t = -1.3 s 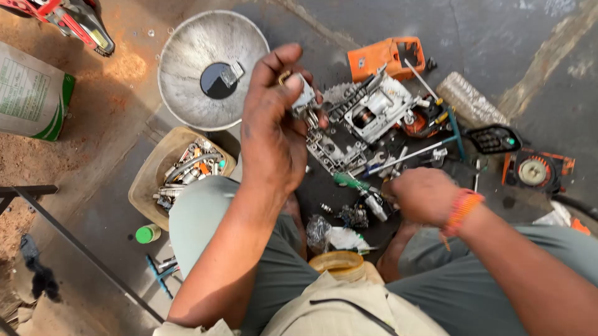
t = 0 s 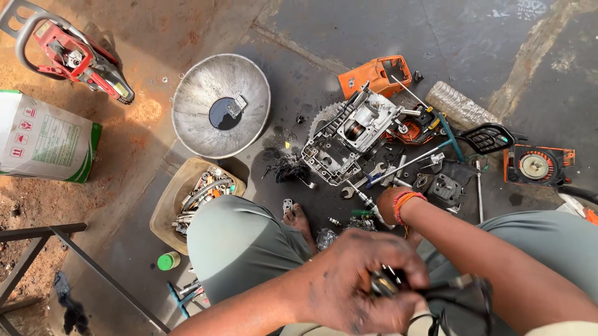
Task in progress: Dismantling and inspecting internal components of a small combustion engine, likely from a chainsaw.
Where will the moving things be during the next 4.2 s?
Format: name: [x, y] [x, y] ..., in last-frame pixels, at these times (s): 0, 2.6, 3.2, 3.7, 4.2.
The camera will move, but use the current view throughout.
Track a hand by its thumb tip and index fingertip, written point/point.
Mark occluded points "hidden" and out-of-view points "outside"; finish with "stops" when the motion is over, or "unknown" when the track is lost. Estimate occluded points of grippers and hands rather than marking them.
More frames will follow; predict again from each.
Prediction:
small metal carburetor: [385, 282] hidden hidden hidden [351, 159]
long thin green screwdriver: [370, 215] hidden hidden hidden [508, 102]
left hand: [411, 310]/[408, 295] [312, 197]/[320, 186] unknown
right hand: [397, 217]/[396, 212] outside unknown

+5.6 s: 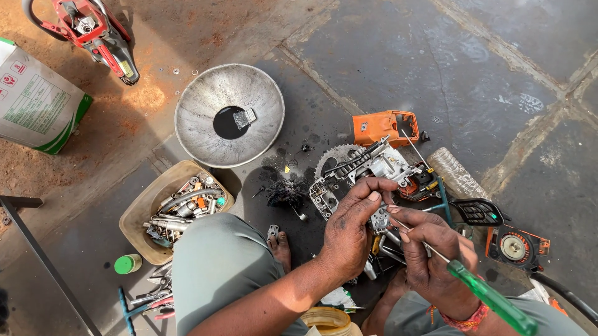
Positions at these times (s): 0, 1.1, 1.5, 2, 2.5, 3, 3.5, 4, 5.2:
small metal carburetor: [380, 219] [366, 208] [353, 196] [364, 189] [366, 191] [370, 191] [385, 206] [411, 226] [405, 219]
long thin green screwdriver: [458, 270] [374, 298] [498, 236] [417, 152] [398, 159] [447, 121] [470, 153] [480, 191] [456, 212]
small square carburetor cover: hidden hidden hidden hidden hidden [427, 143] [441, 187] [450, 224] [420, 218]
left hand: [375, 198]/[396, 191] [357, 179]/[373, 180] [346, 180]/[355, 166] [363, 201]/[362, 158] [363, 201]/[364, 165] [368, 213]/[377, 169] [389, 238]/[396, 173] [404, 252]/[425, 192] [398, 238]/[414, 187]
right hand: [402, 230]/[416, 227] [360, 286]/[340, 262] [430, 225]/[415, 224] [415, 165]/[415, 157] [399, 168]/[403, 158] [441, 141]/[436, 135] [469, 184]/[449, 173] [478, 223]/[457, 215] [432, 225]/[431, 217]

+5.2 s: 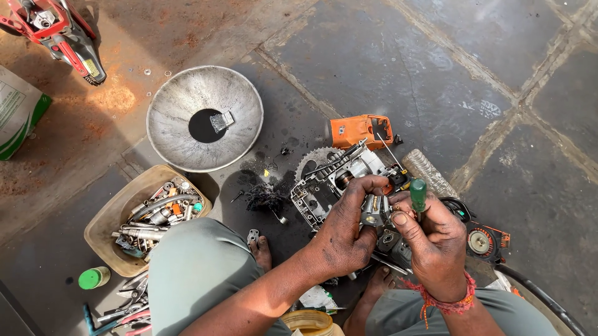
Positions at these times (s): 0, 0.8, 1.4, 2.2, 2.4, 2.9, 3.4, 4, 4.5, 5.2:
small metal carburetor: [375, 211] [368, 209] [373, 217] [375, 220] [375, 223] [368, 202] [303, 167] [290, 160] [337, 169] [372, 194]
long thin green screwdriver: [419, 203] [399, 194] [443, 190] [491, 213] [485, 219] [471, 202] [336, 241] [312, 252] hidden hidden
left hand: [368, 229]/[383, 181] [362, 230]/[374, 172] [369, 206]/[381, 183] [373, 209]/[383, 189] [372, 211]/[384, 191] [362, 193]/[374, 181] [283, 152]/[292, 147] [268, 149]/[273, 151] [334, 205]/[324, 160] [371, 232]/[372, 172]
right hand: [398, 216]/[397, 209] [383, 225]/[388, 203] [434, 211]/[427, 200] [452, 216]/[480, 195] [448, 219]/[475, 197] [479, 207]/[486, 184] [327, 259]/[327, 252] [312, 261]/[314, 248] [337, 245]/[341, 238] [334, 266]/[328, 256]

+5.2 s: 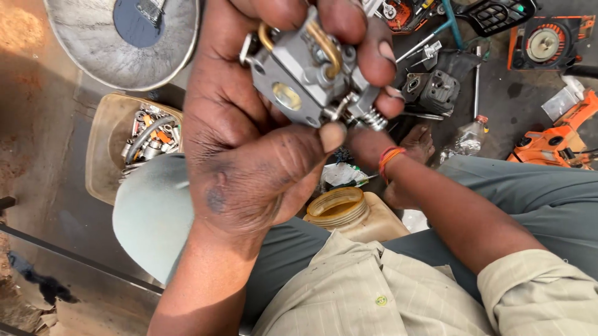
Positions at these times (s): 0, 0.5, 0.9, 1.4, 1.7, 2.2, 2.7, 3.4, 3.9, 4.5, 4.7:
small metal carburetor: [306, 75] [344, 99] [350, 127] [321, 116] [339, 106] [361, 107] [366, 116] [368, 100] [370, 94] [367, 90] [366, 89]
left hand: [329, 146]/[290, 24] [364, 150]/[348, 57] [363, 182]/[350, 83] [350, 167]/[322, 53] [362, 157]/[343, 46] [382, 152]/[357, 69] [387, 161]/[362, 81] [383, 152]/[363, 63] [376, 150]/[375, 60] [376, 140]/[371, 47] [375, 138]/[371, 44]
right hand: [359, 151]/[350, 142] [325, 170]/[322, 166] unknown

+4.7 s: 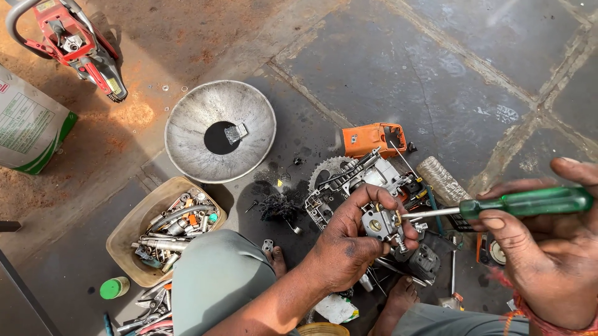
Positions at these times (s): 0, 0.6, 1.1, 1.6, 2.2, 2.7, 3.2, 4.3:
small metal carburetor: [382, 224] [384, 224] [387, 227] [386, 227] [383, 224] [360, 212] [362, 219] [360, 212]
thick dark green screwdriver: [500, 206] [503, 209] [504, 209] [502, 208] [494, 204] [450, 237] [391, 247] [390, 250]
left hand: [380, 254]/[390, 205] [381, 254]/[395, 208] [385, 253]/[400, 210] [384, 252]/[398, 207] [383, 252]/[393, 207] [391, 233]/[374, 197] [365, 230]/[368, 209] [361, 224]/[367, 205]
right hand: [499, 215]/[552, 162] [511, 218]/[553, 164] [516, 208]/[548, 156] [516, 210]/[549, 161] [511, 207]/[547, 159] [464, 245]/[458, 226] [407, 274]/[394, 246] [394, 263]/[382, 241]

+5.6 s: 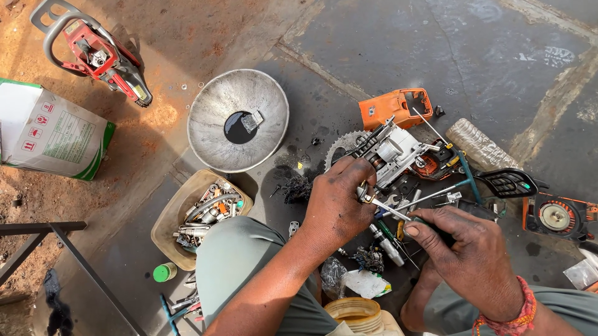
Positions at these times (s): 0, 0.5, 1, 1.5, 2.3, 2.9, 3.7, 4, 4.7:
small metal carburetor: [363, 193] [367, 196] [367, 200] [365, 189] [351, 196] [353, 198] [364, 200] [382, 212] [371, 211]
thick dark green screwdriver: [425, 227] [412, 224] [401, 227] [400, 214] [357, 275] stops
dirty blue patterned rag: [368, 259] [368, 259] [368, 259] [368, 259] [368, 259] [393, 214] [407, 216] [469, 188] [392, 199]
left hand: [371, 204]/[370, 185] [370, 206]/[370, 187] [367, 210]/[372, 192] [362, 198]/[364, 174] [339, 151]/[362, 168] [352, 156]/[369, 168] [366, 161]/[376, 161] [389, 169]/[404, 181] [378, 174]/[391, 177]
right hand: [410, 231]/[415, 214] [407, 233]/[422, 230] [403, 233]/[417, 235] [403, 222]/[412, 232] [377, 283]/[375, 273] [390, 225]/[378, 201] [406, 237]/[420, 235] [458, 187]/[474, 174] [370, 234]/[378, 215]

